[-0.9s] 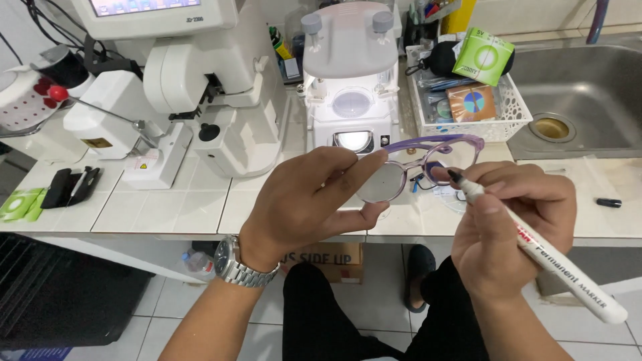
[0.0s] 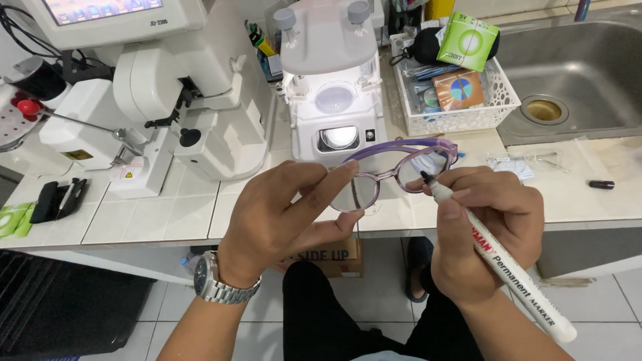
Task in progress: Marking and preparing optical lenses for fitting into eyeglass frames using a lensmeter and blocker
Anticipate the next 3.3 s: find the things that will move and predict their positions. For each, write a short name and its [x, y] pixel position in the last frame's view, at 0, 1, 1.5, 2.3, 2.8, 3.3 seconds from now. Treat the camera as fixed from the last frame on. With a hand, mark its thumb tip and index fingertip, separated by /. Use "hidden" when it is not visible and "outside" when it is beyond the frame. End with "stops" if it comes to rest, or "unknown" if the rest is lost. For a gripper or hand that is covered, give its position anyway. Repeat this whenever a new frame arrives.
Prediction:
purple eyeglasses: [393, 172] [398, 177] [597, 190] outside outside outside
white permanent marker: [500, 259] [603, 247] [630, 205] outside outside outside
black marker cap: [601, 185] [601, 185] [616, 191] outside outside outside
left hand: [359, 207]/[349, 168] [372, 208]/[363, 176] [555, 217]/[568, 187] outside outside outside
right hand: [451, 198]/[465, 198] [603, 197]/[567, 181] [621, 195]/[612, 183] outside outside outside

